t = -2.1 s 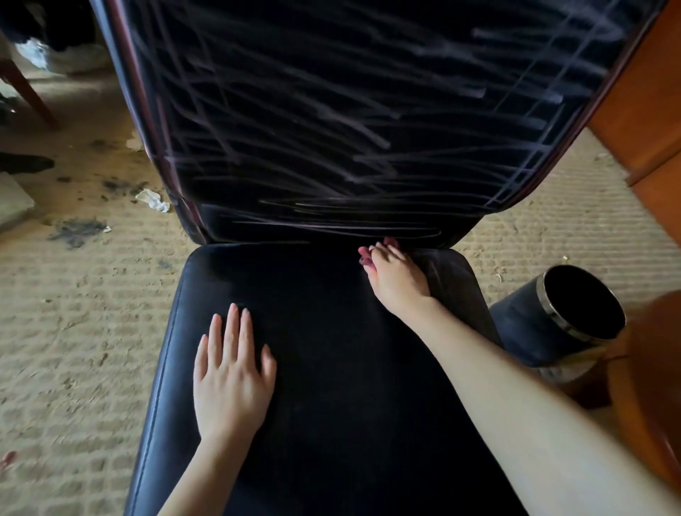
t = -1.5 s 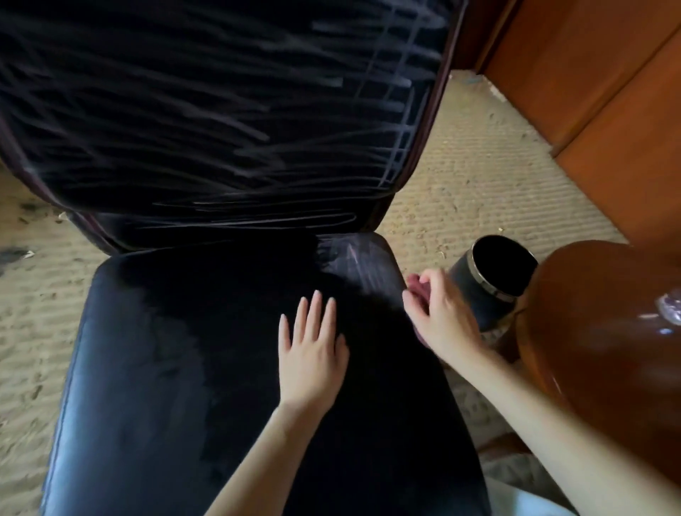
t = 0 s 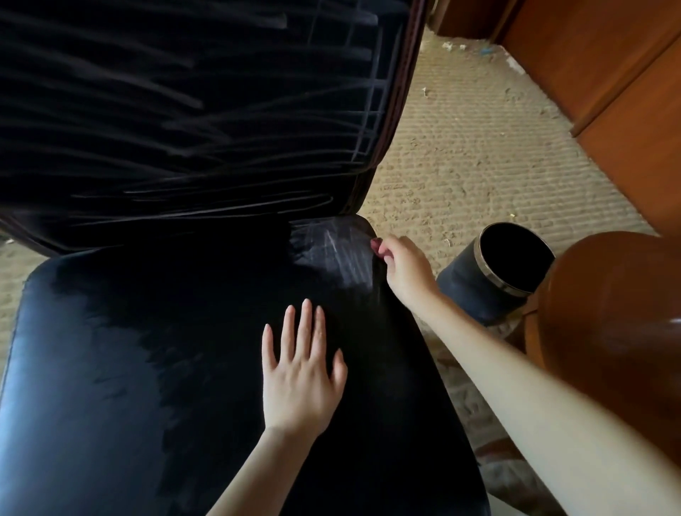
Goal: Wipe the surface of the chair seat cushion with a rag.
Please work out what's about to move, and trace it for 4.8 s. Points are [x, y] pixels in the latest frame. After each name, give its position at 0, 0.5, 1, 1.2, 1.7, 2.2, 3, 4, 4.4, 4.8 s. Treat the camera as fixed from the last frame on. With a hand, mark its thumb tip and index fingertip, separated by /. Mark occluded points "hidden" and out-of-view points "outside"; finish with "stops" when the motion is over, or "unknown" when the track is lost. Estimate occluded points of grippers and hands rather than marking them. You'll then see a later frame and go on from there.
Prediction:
dark red rag: [378, 248] [402, 230] [347, 329] [403, 233] [337, 322] [371, 221] [393, 231] [361, 220] [310, 295] [354, 217]
right hand: [395, 255]/[384, 253] [400, 234]/[397, 221] [355, 338]/[347, 332] [399, 234]/[392, 222] [348, 329]/[341, 327] [382, 216]/[375, 214] [393, 209]/[387, 226] [362, 214]/[356, 217] [318, 300]/[308, 303] [357, 213]/[351, 217]

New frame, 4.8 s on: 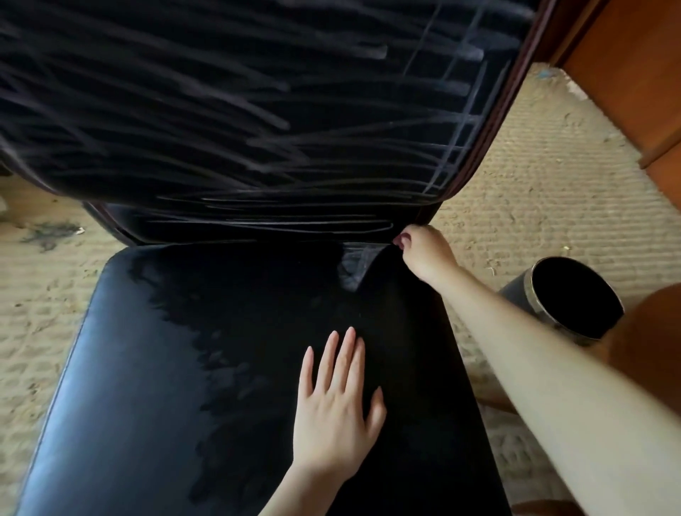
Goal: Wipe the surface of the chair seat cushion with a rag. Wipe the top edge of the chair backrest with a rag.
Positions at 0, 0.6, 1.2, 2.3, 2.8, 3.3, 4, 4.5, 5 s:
dark red rag: [402, 240] [361, 274] [299, 284] hidden hidden [107, 369] hidden hidden hidden
left hand: [376, 391]/[357, 347] [375, 388]/[354, 346] [374, 385]/[355, 348] [89, 393]/[79, 420] [89, 394]/[77, 409] [105, 309]/[128, 309] unknown
right hand: [406, 236]/[399, 240] [366, 257]/[353, 259] [303, 290]/[298, 283] [225, 254]/[233, 243] [110, 279]/[109, 269] [55, 376]/[18, 335] unknown

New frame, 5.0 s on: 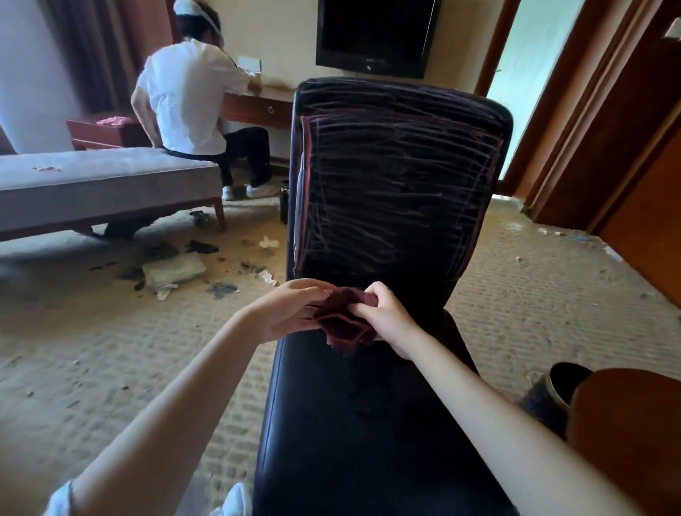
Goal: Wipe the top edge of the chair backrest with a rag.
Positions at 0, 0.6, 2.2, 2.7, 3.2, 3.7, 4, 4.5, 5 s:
dark red rag: [346, 318] [531, 367] [475, 371] [487, 406] [500, 435] [517, 471] [488, 384] [463, 163] [448, 57]
left hand: [328, 295]/[341, 293] [473, 371]/[461, 358] [475, 362]/[452, 325] [479, 420]/[473, 367] [480, 422]/[474, 368] [468, 407]/[455, 366] [418, 360]/[398, 334] [388, 153]/[379, 143] [373, 61]/[368, 65]
right hand: [347, 304]/[361, 302] [539, 365]/[539, 358] [478, 370]/[467, 359] [494, 421]/[484, 402] unknown

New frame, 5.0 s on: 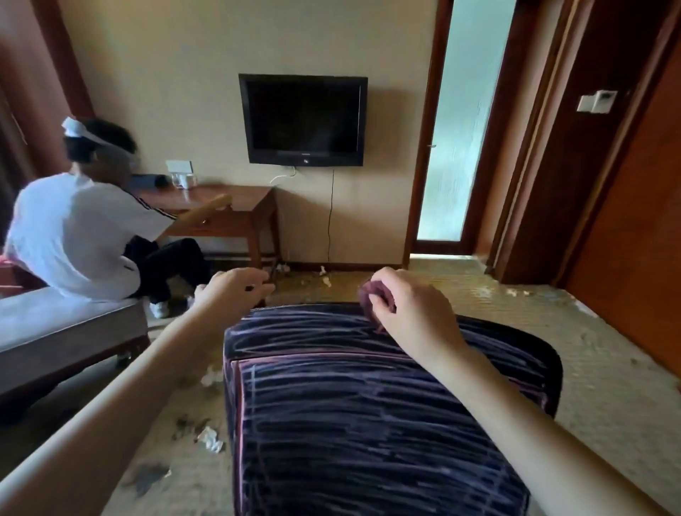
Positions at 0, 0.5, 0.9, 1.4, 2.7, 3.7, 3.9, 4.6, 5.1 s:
dark red rag: [375, 300] [379, 292] [304, 304] [295, 312] [395, 309] [604, 387] [635, 385] outside [647, 485]
left hand: [272, 283]/[269, 278] [279, 307]/[276, 310] [274, 311]/[275, 315] [276, 317]/[286, 312] [343, 304]/[349, 299] [453, 324]/[449, 309] [507, 343]/[497, 330] [550, 353]/[543, 338] [548, 354]/[541, 342]
right hand: [372, 295]/[372, 290] [394, 290]/[375, 290] [304, 300]/[293, 294] [303, 308]/[288, 308] [401, 309]/[386, 301] [601, 395]/[578, 369] [639, 387]/[612, 360] outside [660, 490]/[650, 458]

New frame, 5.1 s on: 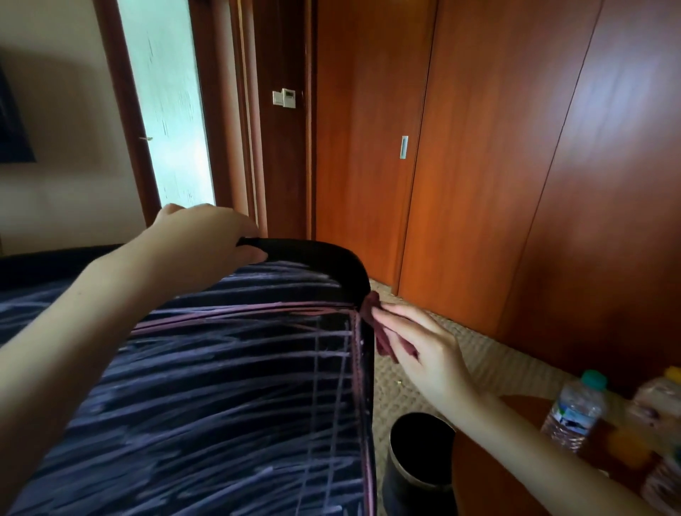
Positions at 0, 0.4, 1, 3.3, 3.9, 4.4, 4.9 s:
dark red rag: [381, 326] [308, 256] [279, 258] [265, 280] [221, 286] [76, 290] outside
left hand: [267, 242]/[261, 239] [261, 240]/[262, 235] [239, 242]/[258, 233] [48, 252]/[81, 243] [14, 264]/[13, 269] outside/[17, 265] outside
right hand: [389, 324]/[375, 301] [317, 267]/[297, 251] [300, 268]/[276, 260] [268, 304]/[240, 295] [234, 296]/[212, 300] [78, 291]/[94, 304] outside

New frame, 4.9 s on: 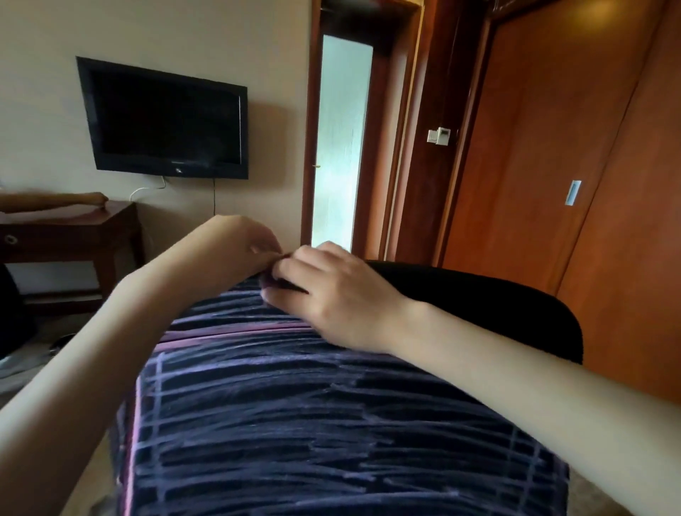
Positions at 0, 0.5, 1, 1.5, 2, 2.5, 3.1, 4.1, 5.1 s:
dark red rag: [276, 279] [289, 282] [302, 299] [280, 301] [244, 281] [302, 273] [305, 272] [334, 291] [462, 323]
left hand: [280, 251]/[286, 249] [245, 249]/[243, 249] [195, 267]/[197, 258] [181, 271]/[199, 254] [234, 259]/[259, 252] [279, 236]/[304, 228] [281, 222]/[304, 224] [256, 227]/[288, 249] [273, 231]/[287, 237]
right hand: [286, 287]/[274, 281] [303, 287]/[277, 287] [324, 309]/[294, 316] [301, 311]/[273, 315] [268, 290]/[254, 299] [315, 281]/[290, 280] [319, 275]/[293, 276] [350, 309]/[332, 312] [483, 337]/[448, 319]

